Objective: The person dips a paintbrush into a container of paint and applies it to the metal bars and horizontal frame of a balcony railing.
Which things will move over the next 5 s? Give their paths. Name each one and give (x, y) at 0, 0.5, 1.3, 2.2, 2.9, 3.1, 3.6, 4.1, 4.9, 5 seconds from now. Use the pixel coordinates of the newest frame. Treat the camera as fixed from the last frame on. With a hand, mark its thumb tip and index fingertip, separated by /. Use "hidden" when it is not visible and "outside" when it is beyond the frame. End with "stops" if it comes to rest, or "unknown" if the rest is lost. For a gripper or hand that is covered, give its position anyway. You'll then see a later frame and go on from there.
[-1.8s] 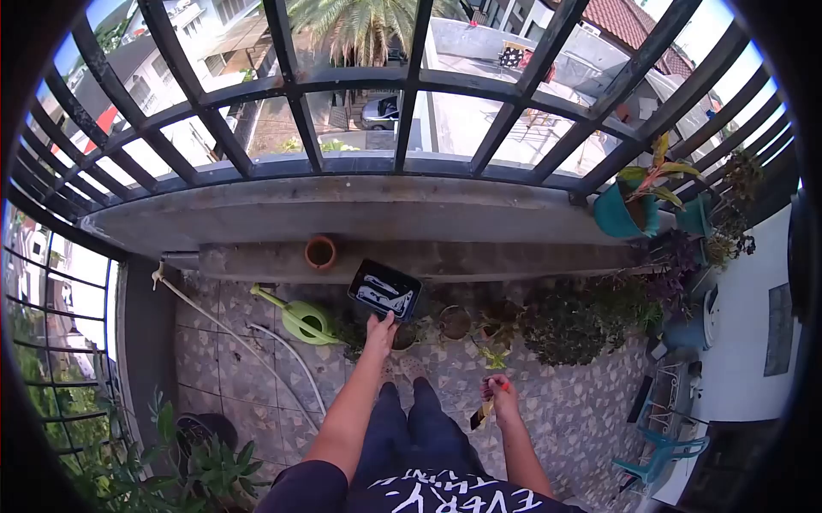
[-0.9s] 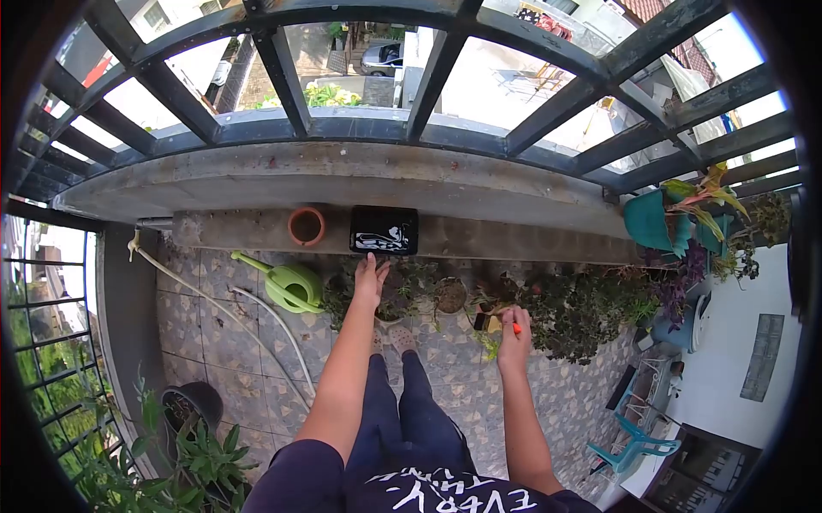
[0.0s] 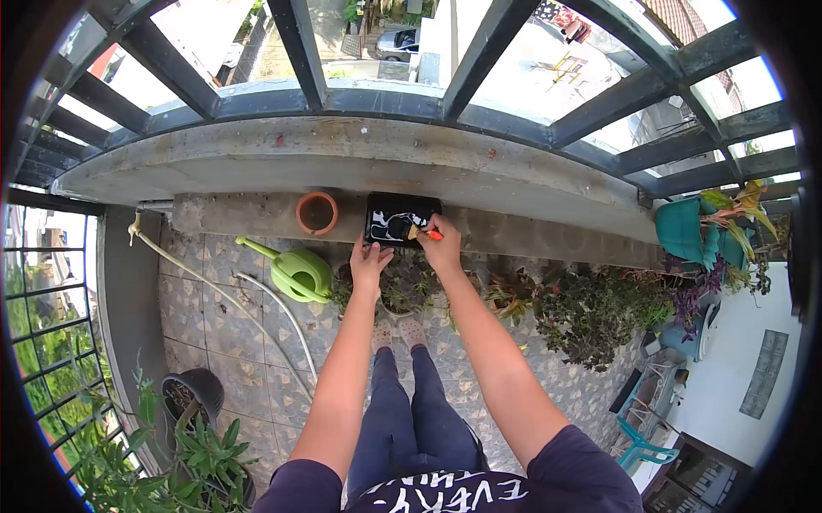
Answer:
wooden paintbrush with orange tip: (420, 232) (401, 228) (388, 221) (395, 225) (414, 231) (429, 230) (467, 243) (442, 278) (160, 399) (151, 394)
left hand: (377, 244)/(364, 231) (377, 245)/(366, 230) (376, 244)/(365, 226) (377, 245)/(368, 226) (375, 244)/(362, 229) (376, 243)/(362, 235) (381, 302)/(368, 294) (315, 429)/(307, 419) (176, 490)/(172, 477) (161, 485)/(156, 471)
right hand: (421, 233)/(432, 229) (400, 229)/(412, 224) (396, 213)/(407, 218) (403, 217)/(416, 223) (428, 224)/(440, 233) (458, 233)/(449, 237) (493, 256)/(476, 257) (475, 278)/(457, 287) (178, 407)/(171, 416) (168, 401)/(162, 409)

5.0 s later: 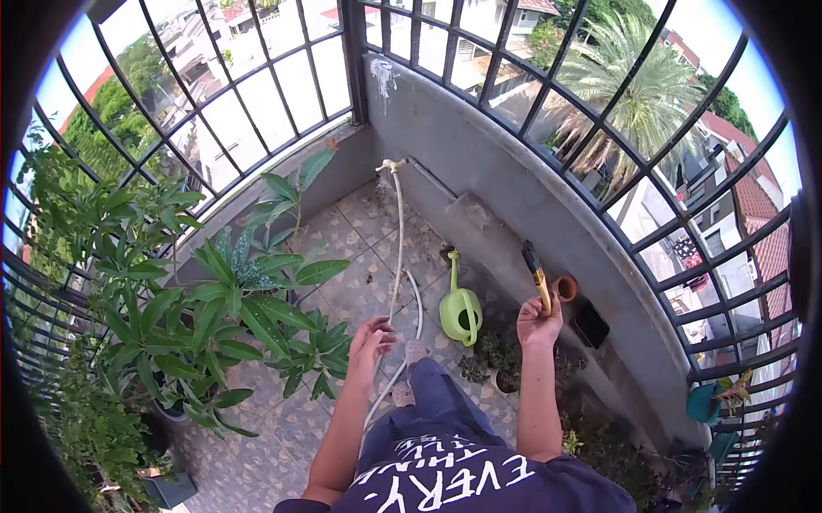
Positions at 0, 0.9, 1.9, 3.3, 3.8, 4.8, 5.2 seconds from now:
wooden paintbrush with orange tip: (541, 281) (499, 195) (395, 69) (407, 54) stops
left hand: (379, 332)/(385, 318) (319, 99)/(318, 97) (317, 40)/(319, 40) (352, 48)/(356, 49) (361, 44)/(365, 44) (349, 42)/(353, 41) (348, 43)/(352, 42)
right hand: (559, 293)/(547, 293) (517, 202)/(508, 203) (408, 70)/(403, 72) (420, 54)/(416, 59) (418, 56)/(412, 59) stops

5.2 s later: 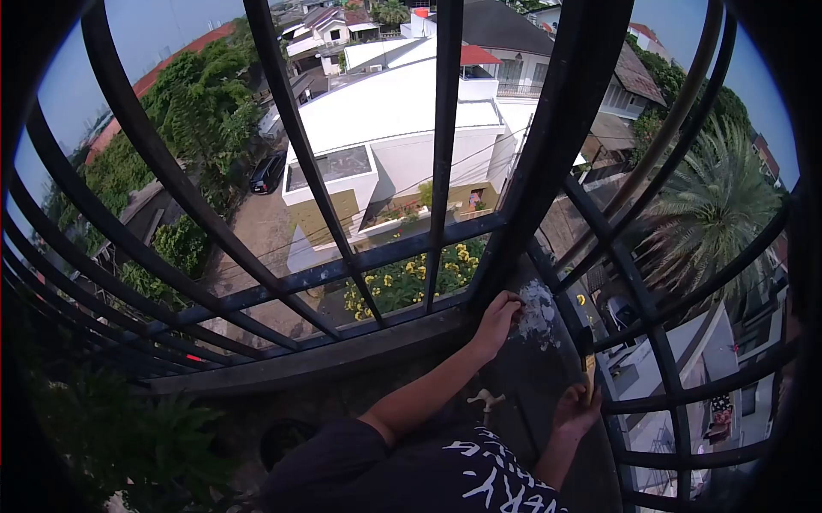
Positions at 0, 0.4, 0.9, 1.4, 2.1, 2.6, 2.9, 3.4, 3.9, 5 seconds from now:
wooden paintbrush with orange tip: (590, 367) (587, 368) (582, 369) (603, 338) (583, 297) (587, 300) (582, 304) (575, 313) (576, 316) (595, 313)
left hand: (515, 303)/(523, 305) (525, 308)/(531, 309) (525, 310)/(532, 312) (517, 313)/(522, 313) (513, 308)/(516, 309) (518, 317)/(521, 321) (518, 315)/(522, 320) (509, 318)/(511, 321) (507, 319)/(510, 321) (498, 307)/(502, 309)
right hand: (602, 388)/(592, 380) (602, 391)/(593, 384) (597, 387)/(589, 386) (606, 363)/(605, 371) (563, 306)/(573, 315) (572, 309)/(574, 319) (566, 317)/(568, 327) (562, 319)/(563, 330) (566, 327)/(567, 336) (601, 332)/(596, 342)

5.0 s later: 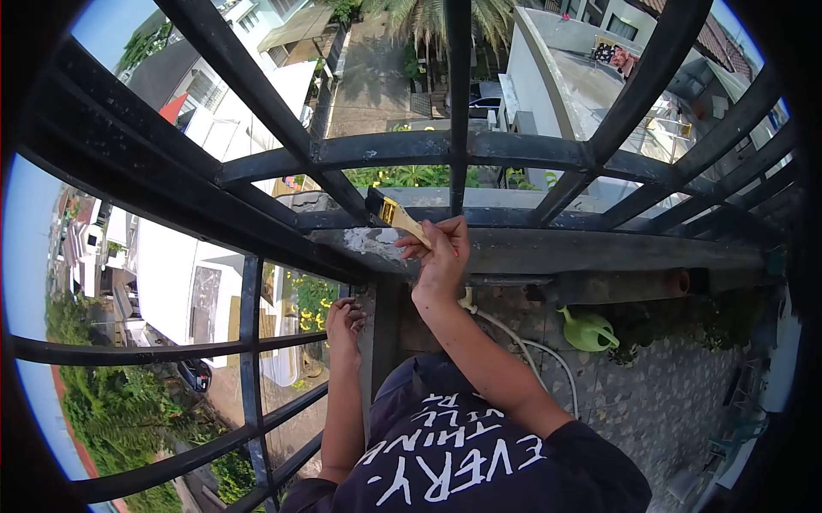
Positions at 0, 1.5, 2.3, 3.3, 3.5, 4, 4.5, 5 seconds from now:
wooden paintbrush with orange tip: (398, 217) (371, 206) (378, 219) (381, 216) (373, 213) (384, 234) (377, 242) (384, 255)
left hand: (346, 306)/(351, 300) (354, 336)/(357, 328) (354, 334)/(357, 325) (352, 334)/(356, 326) (350, 332)/(355, 323) (353, 325)/(358, 317) (347, 326)/(354, 319) (342, 329)/(347, 322)
right hand: (429, 219)/(438, 233) (409, 215)/(416, 203) (406, 229)/(416, 217) (409, 228)/(424, 216) (409, 226)/(416, 216) (409, 239)/(424, 239) (396, 252)/(411, 248) (393, 267)/(407, 267)

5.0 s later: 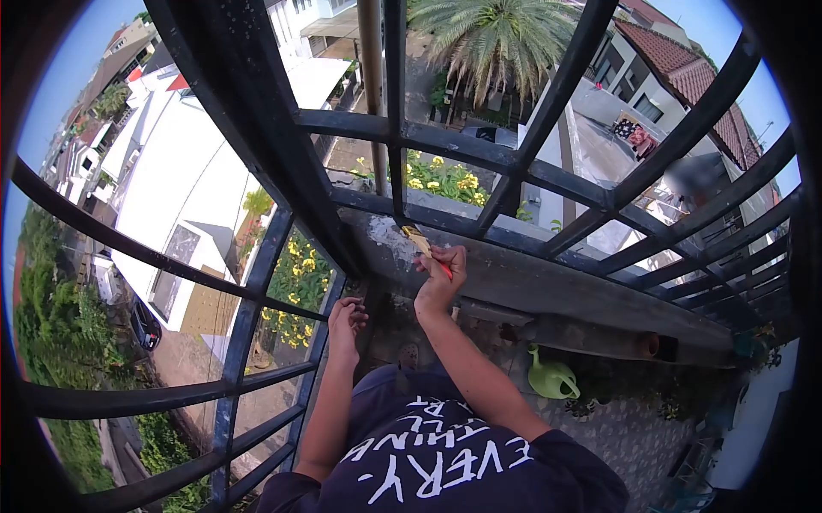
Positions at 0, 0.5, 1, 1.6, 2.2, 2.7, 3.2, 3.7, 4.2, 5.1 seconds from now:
wooden paintbrush with orange tip: (420, 242) (415, 244) (397, 249) (386, 251) (407, 260) (388, 270) (472, 275) (637, 448) (674, 508) (691, 485)
left hand: (351, 305)/(358, 300) (344, 311)/(349, 305) (337, 312)/(343, 307) (330, 330)/(334, 325) (360, 330)/(365, 323) (364, 328)/(369, 321) (410, 306)/(418, 303) (555, 355)/(554, 356) (652, 424)/(650, 425) (660, 348)/(653, 348)
right hand: (424, 255)/(438, 258) (420, 257)/(434, 261) (407, 255)/(414, 263) (392, 245)/(400, 250) (416, 254)/(410, 251) (393, 285)/(396, 278) (473, 291)/(482, 294) (642, 476)/(635, 468) outside (691, 503)/(691, 496)

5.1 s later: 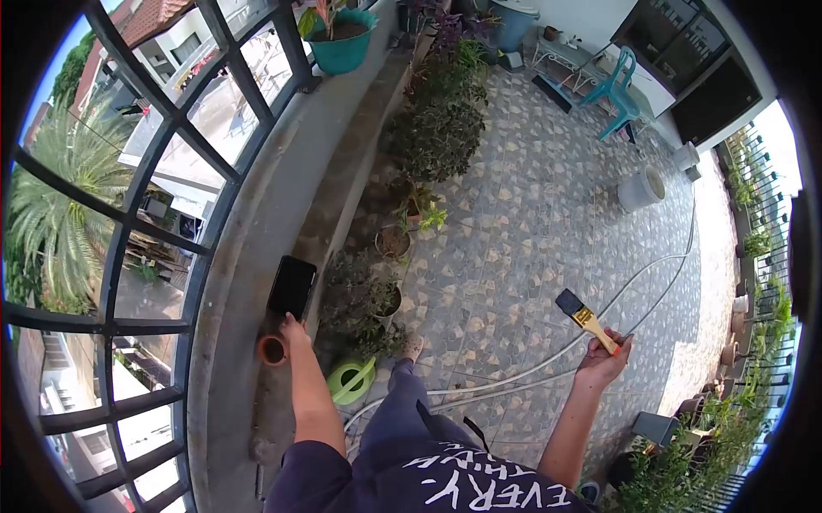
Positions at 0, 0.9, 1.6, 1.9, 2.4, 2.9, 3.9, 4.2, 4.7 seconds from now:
black rectangular paint tray: (293, 287) (320, 268) (488, 137) (508, 98) (533, 52) (541, 18) outside outside outside
wooden paintbrush with orange tip: (588, 321) (588, 211) (635, 164) (634, 121) (617, 87) (601, 31) (560, 2) outside outside
left hand: (286, 311)/(290, 316) (314, 298)/(314, 299) (471, 152)/(472, 162) (491, 103)/(488, 112) (521, 50)/(517, 54) (534, 16)/(530, 21) outside outside outside
right hand: (634, 338)/(616, 338) (624, 212)/(611, 217) (661, 172)/(653, 172) (659, 130)/(650, 128) (637, 94)/(629, 92) (616, 35)/(610, 35) (570, 1)/(567, 2) outside outside

